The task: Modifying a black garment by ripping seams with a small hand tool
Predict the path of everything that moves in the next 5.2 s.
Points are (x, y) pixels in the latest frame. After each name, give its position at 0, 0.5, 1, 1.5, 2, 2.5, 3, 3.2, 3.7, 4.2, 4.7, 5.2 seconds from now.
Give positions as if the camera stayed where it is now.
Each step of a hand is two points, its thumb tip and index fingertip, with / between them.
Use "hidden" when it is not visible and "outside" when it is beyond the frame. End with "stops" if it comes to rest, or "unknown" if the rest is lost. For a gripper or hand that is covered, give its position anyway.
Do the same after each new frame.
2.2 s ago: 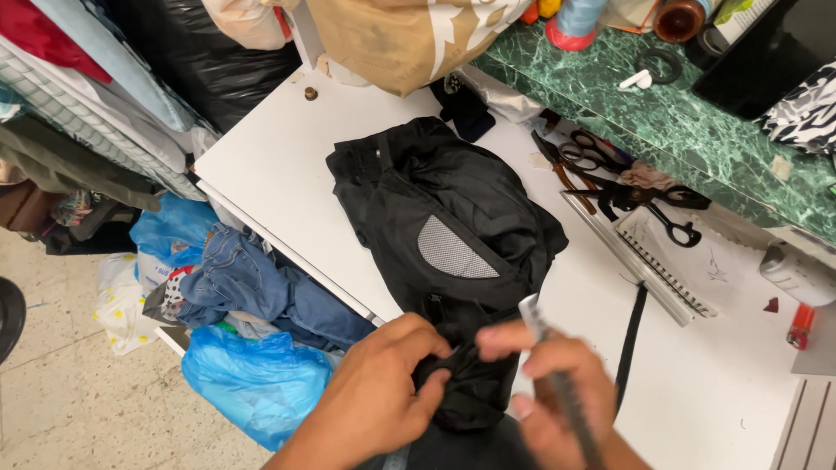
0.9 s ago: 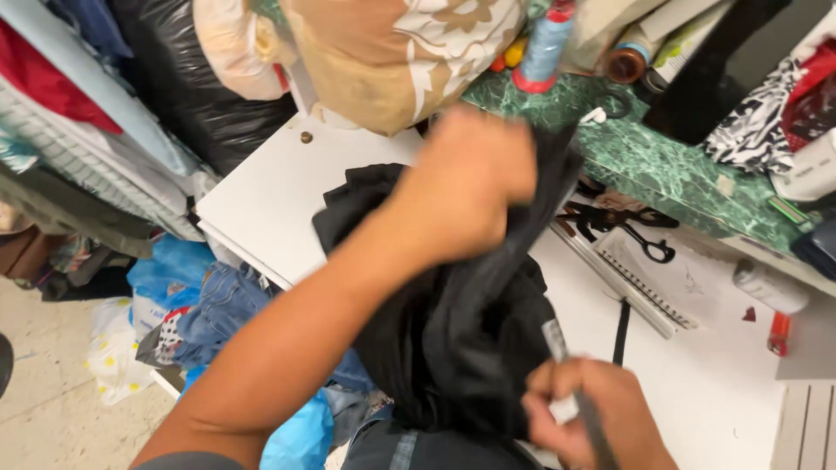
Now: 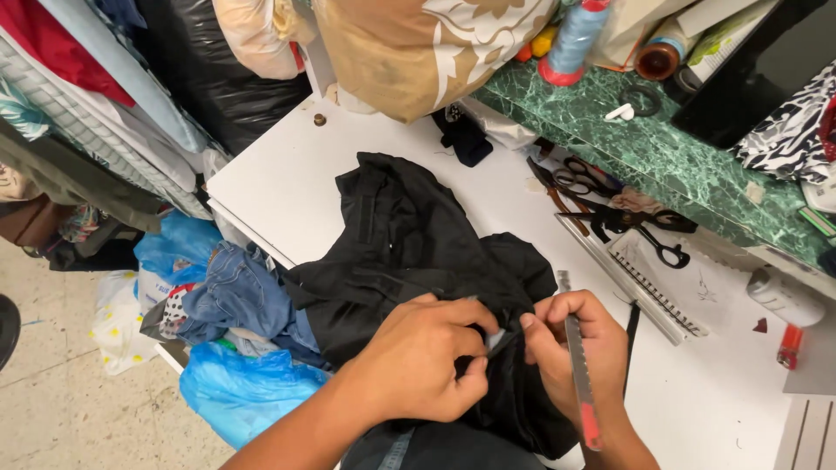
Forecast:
black jacket: (425, 287) (431, 282) (438, 274) (437, 268) (439, 276) (432, 281) (435, 281) (437, 281) (425, 283) (419, 291) (427, 277) (421, 267)
thin metal blade with red end: (579, 362) (590, 361) (589, 360) (565, 399) (556, 416) (549, 415) (575, 418) (604, 413) (536, 354) (535, 356) (584, 360) (567, 349)
left hand: (483, 358)/(477, 361) (482, 352)/(495, 342) (510, 356)/(502, 358) (507, 340)/(497, 344) (504, 365)/(493, 368) (493, 370)/(478, 375) (505, 384)/(488, 386) (484, 360)/(473, 347) (467, 326)/(423, 355) (465, 357)/(457, 368) (503, 367)/(486, 371) (487, 368)/(476, 388)
right hand: (526, 318)/(553, 327) (537, 341)/(551, 331) (525, 331)/(538, 321) (541, 375)/(511, 342) (536, 388)/(542, 396) (519, 380)/(528, 386) (534, 379)/(543, 386) (576, 366)/(569, 360) (481, 309)/(508, 316) (467, 307)/(498, 315) (528, 294)/(561, 312) (498, 301)/(516, 312)

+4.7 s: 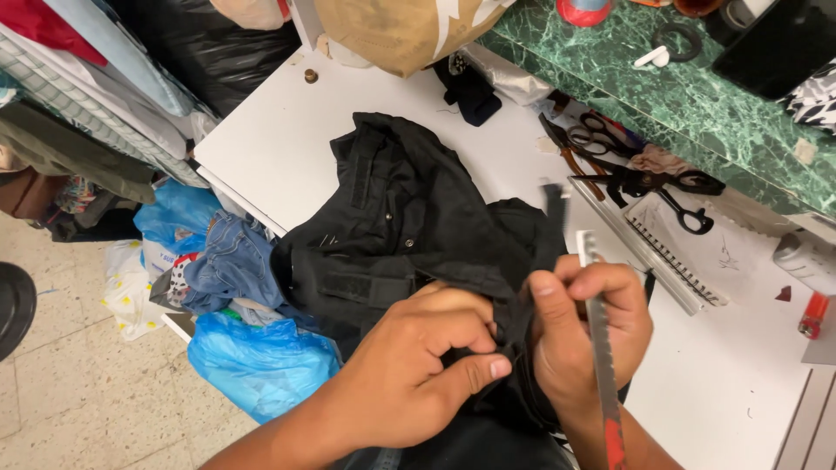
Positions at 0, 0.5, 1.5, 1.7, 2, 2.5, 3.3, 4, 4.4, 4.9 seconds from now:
black jacket: (425, 261) (417, 250) (424, 251) (421, 259) (405, 267) (409, 258) (455, 270) (470, 253) (487, 241) (488, 241)
thin metal blade with red end: (601, 352) (581, 339) (541, 405) (539, 412) (540, 397) (523, 357) (744, 292) (565, 370) (572, 381) (627, 336)
left hand: (510, 363)/(490, 367) (490, 372)/(479, 388) (468, 344)/(453, 355) (468, 365)/(452, 375) (444, 367)/(434, 379) (451, 356)/(438, 310) (523, 357)/(516, 379) (495, 354)/(494, 367) (495, 343)/(471, 348) (544, 380)/(505, 392)
right hand: (539, 278)/(576, 298) (505, 285)/(525, 297) (543, 432)/(518, 416) (531, 419)/(553, 414) (535, 395)/(527, 385) (454, 317)/(460, 322) (672, 235)/(680, 233) (506, 349)/(540, 351) (541, 351)/(551, 353) (545, 319)/(566, 304)

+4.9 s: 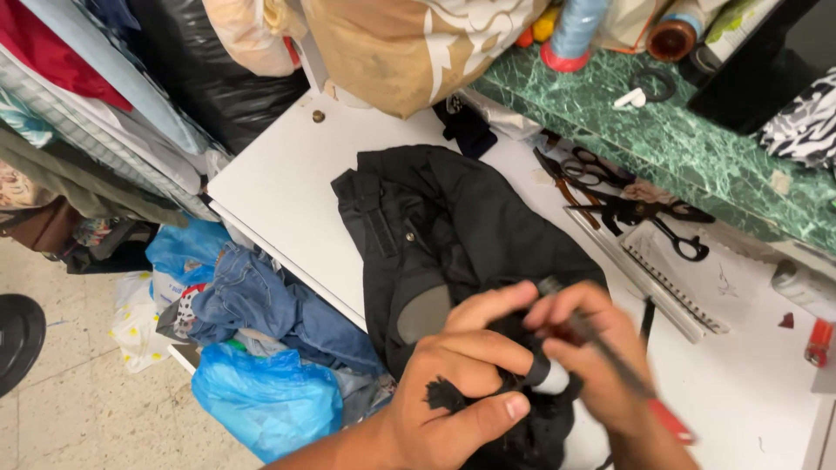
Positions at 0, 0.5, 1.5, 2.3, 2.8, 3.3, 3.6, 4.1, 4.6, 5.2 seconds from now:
black jacket: (477, 268) (457, 261) (463, 274) (463, 271) (463, 270) (462, 271) (466, 280) (464, 281) (471, 278) (455, 290)
thin metal blade with red end: (614, 359) (679, 415) (524, 413) (540, 429) (541, 429) (572, 407) (584, 406) (557, 368) (658, 290) (412, 255)
left hand: (526, 400)/(492, 413) (498, 352)/(492, 376) (495, 406)/(458, 427) (496, 426)/(463, 443) (470, 420)/(455, 445) (468, 404)/(452, 424) (433, 354)/(404, 371) (365, 344)/(387, 299) (429, 352)/(436, 287) (524, 428)/(519, 408)
right hand: (535, 343)/(555, 328) (615, 402)/(588, 402) outside/(541, 438) outside/(566, 449) (596, 468)/outside (513, 423)/(539, 413) (516, 380)/(569, 421) (511, 360)/(545, 339) (653, 253)/(638, 247) (391, 287)/(392, 240)

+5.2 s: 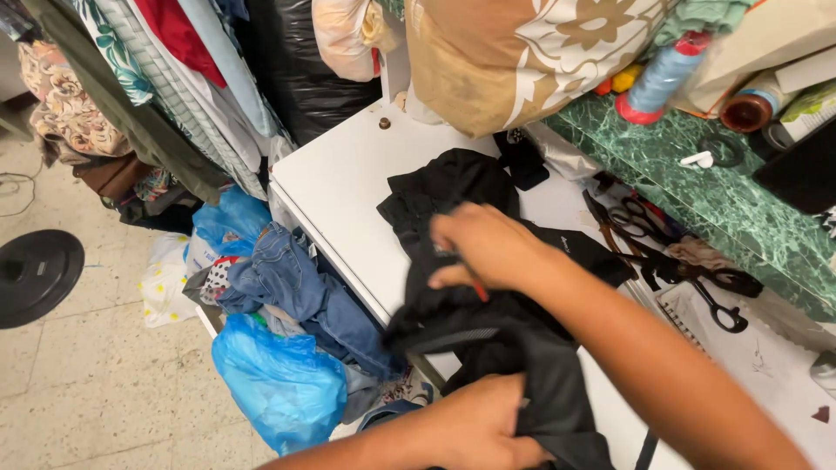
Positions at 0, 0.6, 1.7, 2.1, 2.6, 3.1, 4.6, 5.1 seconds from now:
black jacket: (503, 307) (530, 319) (569, 364) (570, 361) (560, 348) (580, 346) (582, 367) (584, 370)
thin metal blade with red end: (464, 268) (675, 238) outside outside outside outside outside outside
left hand: (553, 450)/(551, 431) (550, 458)/(561, 401) outside/(575, 420) outside/(611, 408) (588, 459)/(538, 460) (604, 465)/(584, 467) outside outside
right hand: (438, 293)/(448, 250) (613, 221)/(644, 225) outside outside (659, 466)/outside outside outside outside

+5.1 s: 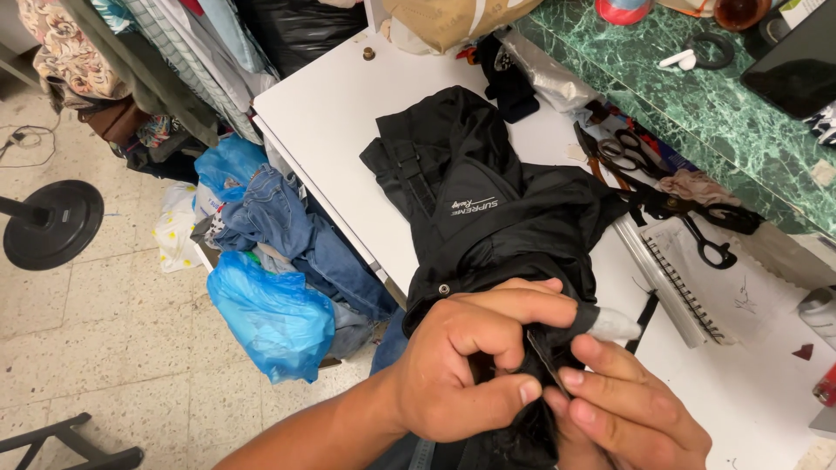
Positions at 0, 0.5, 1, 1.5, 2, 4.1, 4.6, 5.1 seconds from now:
black jacket: (496, 248) (501, 258) (503, 254) (498, 256) (500, 258) hidden hidden (459, 225)
thin metal blade with red end: (564, 394) (578, 407) (587, 421) (575, 416) (584, 429) hidden hidden hidden
left hand: (539, 385)/(495, 378) (532, 430)/(501, 412) (528, 443)/(504, 427) (524, 444)/(497, 428) (523, 463)/(492, 441) unknown
right hand: (552, 398)/(579, 410) (567, 422)/(602, 422) (585, 455)/(605, 452) (562, 430)/(587, 427) (580, 455)/(609, 451) unknown

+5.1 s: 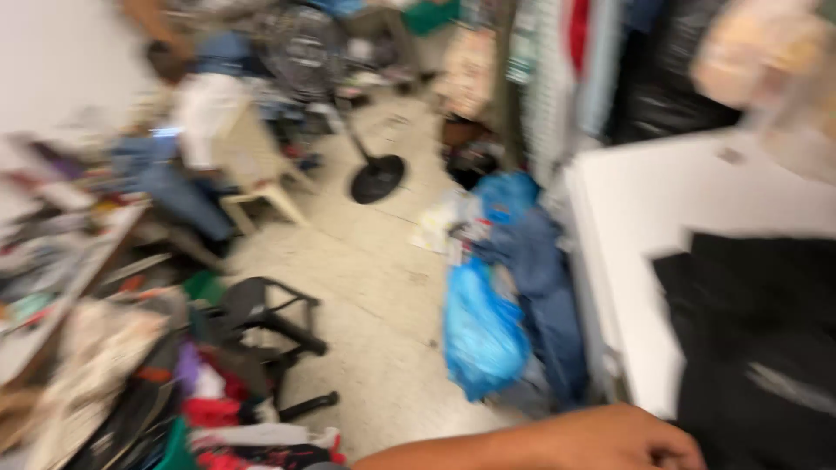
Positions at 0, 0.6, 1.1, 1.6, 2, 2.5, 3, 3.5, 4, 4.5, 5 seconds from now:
black jacket: (758, 352) outside outside (830, 433) (827, 435) (832, 427) outside outside outside outside outside
left hand: outside/(687, 467) outside outside outside outside outside outside outside outside outside outside

